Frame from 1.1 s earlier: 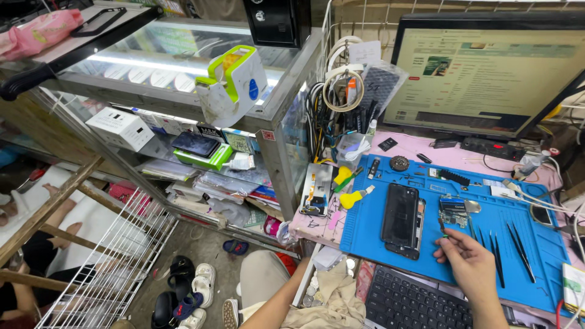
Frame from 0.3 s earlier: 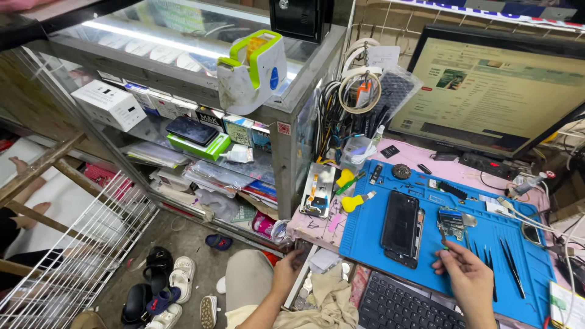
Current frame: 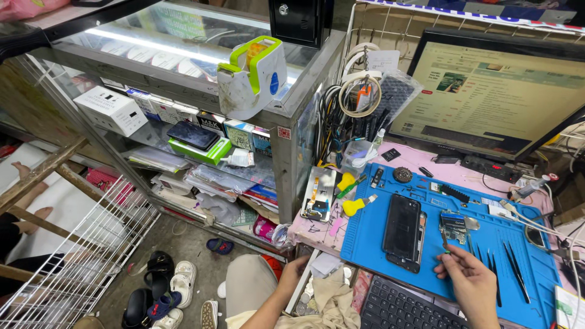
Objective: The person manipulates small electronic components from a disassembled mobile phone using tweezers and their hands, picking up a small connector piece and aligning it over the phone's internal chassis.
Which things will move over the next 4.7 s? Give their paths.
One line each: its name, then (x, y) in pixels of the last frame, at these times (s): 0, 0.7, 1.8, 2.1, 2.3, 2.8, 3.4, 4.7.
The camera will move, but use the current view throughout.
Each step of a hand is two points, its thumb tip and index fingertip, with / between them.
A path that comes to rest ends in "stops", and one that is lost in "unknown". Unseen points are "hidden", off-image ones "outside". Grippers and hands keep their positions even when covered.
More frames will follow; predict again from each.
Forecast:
green-handled blade tool: (447, 249) (483, 271) (471, 268) (471, 267) (474, 269) (478, 268) (486, 274) (501, 276)
left hand: (313, 269)/(317, 257) (312, 273)/(313, 274) (316, 270)/(319, 266) (310, 269)/(310, 265) (304, 262)/(305, 260) (301, 269)/(302, 266) (331, 272)/(328, 266) (475, 246)/(475, 249)
right hand: (446, 254)/(445, 242) (476, 274)/(476, 261) (467, 271)/(465, 258) (466, 272)/(464, 259) (468, 273)/(466, 259) (472, 272)/(470, 258) (477, 276)/(477, 260) (491, 274)/(498, 262)

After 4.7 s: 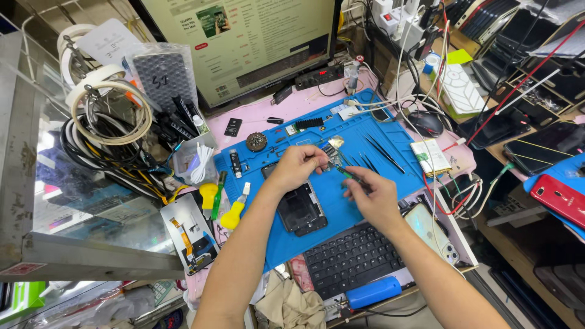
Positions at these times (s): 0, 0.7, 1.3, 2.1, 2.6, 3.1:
green-handled blade tool: (351, 176) (387, 150) (388, 154) (387, 151) (383, 148) (381, 143)
left hand: (324, 159)/(327, 160) (326, 160)/(328, 152) (328, 162)/(331, 155) (325, 157)/(325, 151) (325, 160)/(329, 153) (337, 181)/(343, 177)
right hand: (345, 179)/(343, 164) (390, 157)/(390, 148) (350, 177)/(344, 166) (394, 163)/(393, 156) (381, 155)/(382, 144) (383, 152)/(382, 143)

